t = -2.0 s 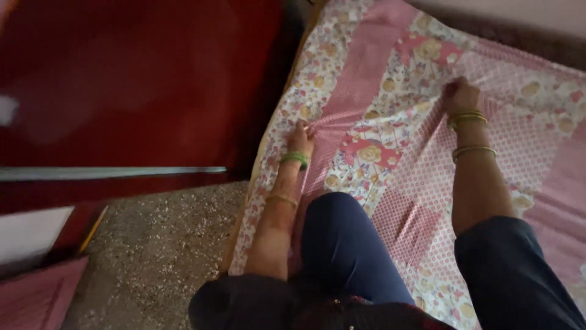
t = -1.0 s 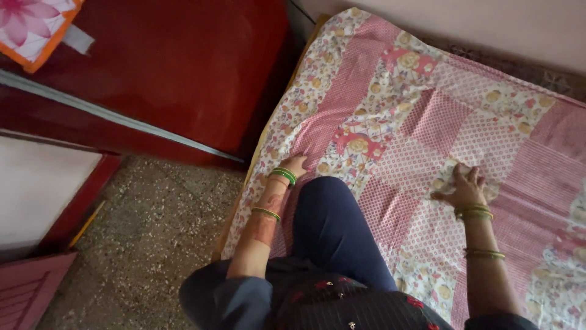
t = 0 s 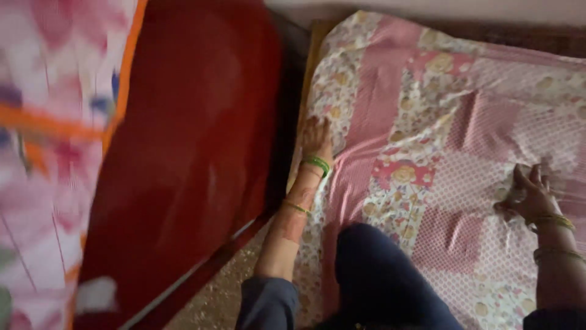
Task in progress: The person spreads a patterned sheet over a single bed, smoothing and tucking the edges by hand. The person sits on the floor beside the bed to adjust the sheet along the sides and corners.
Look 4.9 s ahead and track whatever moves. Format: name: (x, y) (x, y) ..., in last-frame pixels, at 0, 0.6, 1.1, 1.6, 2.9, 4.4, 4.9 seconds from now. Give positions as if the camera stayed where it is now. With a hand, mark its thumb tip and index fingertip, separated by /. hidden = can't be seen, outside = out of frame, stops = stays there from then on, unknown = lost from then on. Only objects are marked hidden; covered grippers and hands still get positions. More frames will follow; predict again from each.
pink floral patchwork bedsheet: (467, 183) (475, 180) (488, 190) (485, 192) (507, 170) (492, 146) (491, 157)
left hand: (337, 155)/(328, 118) (358, 215)/(314, 178) (340, 195)/(330, 180) (332, 172)/(319, 132) (348, 66)/(336, 49) (339, 39)/(322, 48) (328, 51)/(323, 54)
right hand: (488, 204)/(512, 156) (501, 188)/(505, 143) (514, 211)/(524, 166) (489, 213)/(521, 170) (540, 68)/(549, 55) (528, 36)/(548, 22) (526, 43)/(542, 31)

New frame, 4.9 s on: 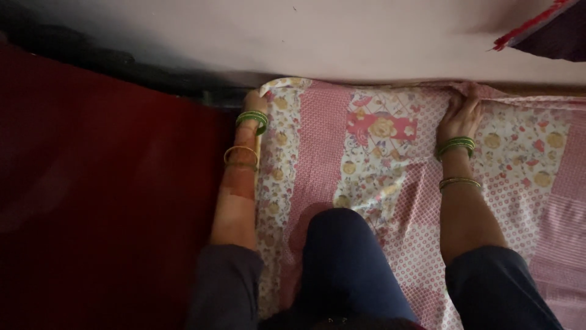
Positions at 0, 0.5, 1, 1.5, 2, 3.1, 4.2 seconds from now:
pink floral patchwork bedsheet: (426, 211) (421, 210) (417, 203) (416, 199) (412, 205) (396, 206) (398, 202)
left hand: (271, 93)/(267, 95) (256, 95)/(252, 93) (287, 89)/(274, 79) (332, 127)/(318, 96) (321, 106)/(293, 77) (352, 175)/(315, 124) (350, 178)/(304, 131)
right hand: (456, 98)/(472, 85) (451, 99)/(467, 87) (459, 91)/(477, 79) (466, 94)/(485, 83) (457, 96)/(478, 83) (418, 121)/(442, 100) (363, 97)/(380, 90)

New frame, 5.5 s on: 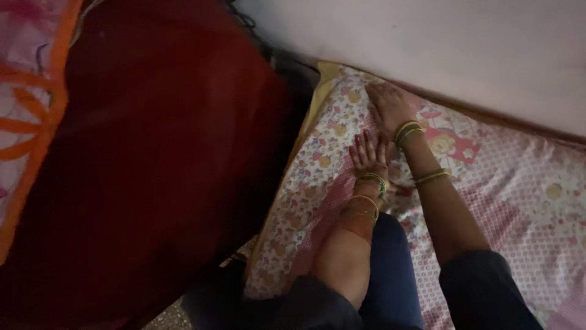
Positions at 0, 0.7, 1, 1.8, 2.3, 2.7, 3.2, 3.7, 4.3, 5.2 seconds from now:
pink floral patchwork bedsheet: (453, 225) (456, 229) (463, 230) (455, 231) (458, 238) (455, 240) (449, 249) (448, 259) (443, 256) (430, 237)
left hand: (395, 173)/(378, 130) (391, 176)/(380, 137) (390, 169)/(386, 145) (409, 198)/(380, 137) (394, 168)/(374, 132) (355, 119)/(333, 101) (353, 115)/(335, 102) (314, 121)/(319, 119) (312, 130)/(295, 132) (292, 172)/(282, 172)
right hand: (371, 105)/(371, 85) (345, 84)/(364, 83) (348, 84)/(357, 76) (456, 172)/(499, 156) (462, 176)/(495, 162) (460, 180)/(492, 165) (459, 187)/(492, 170) (434, 191)/(461, 171) (429, 190)/(455, 171) (446, 180)/(475, 169)

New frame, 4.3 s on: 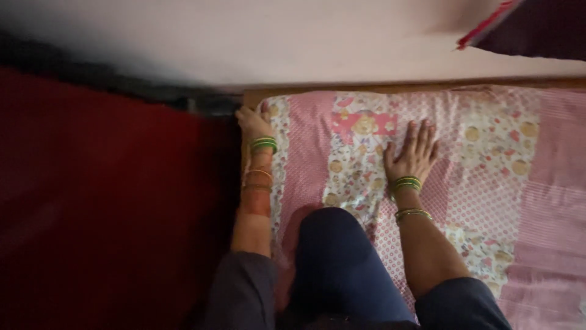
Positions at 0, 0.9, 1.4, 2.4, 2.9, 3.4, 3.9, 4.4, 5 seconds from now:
pink floral patchwork bedsheet: (412, 206) (399, 190) (407, 186) (412, 183) (396, 199) (378, 187) (391, 199) (387, 204) (397, 205)
left hand: (267, 102)/(253, 108) (260, 149)/(251, 151) (255, 128)/(250, 130) (254, 184)/(246, 189) (231, 220)/(228, 222) (231, 220)/(225, 220) (220, 222)/(217, 219) (234, 220)/(221, 207) (319, 231)/(322, 207)
right hand: (391, 144)/(415, 120) (407, 131)/(435, 114) (414, 131)/(440, 117) (414, 123)/(442, 108) (396, 167)/(425, 142) (408, 176)/(427, 159) (293, 182)/(285, 167) (289, 171)/(272, 158) (267, 199)/(254, 182)

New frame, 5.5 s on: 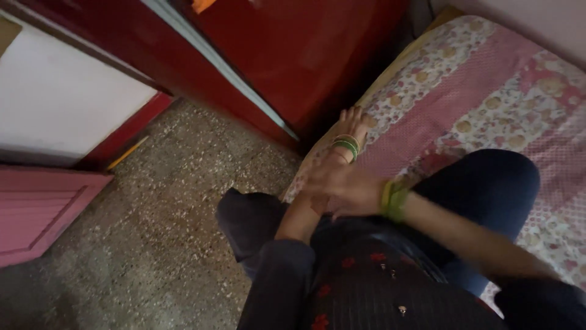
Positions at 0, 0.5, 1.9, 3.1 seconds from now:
pink floral patchwork bedsheet: (522, 179) (540, 192) outside outside
left hand: (358, 137)/(363, 122) (364, 146)/(369, 135) (365, 146)/(359, 127) outside
right hand: (340, 215)/(312, 187) (397, 157)/(379, 130) outside unknown

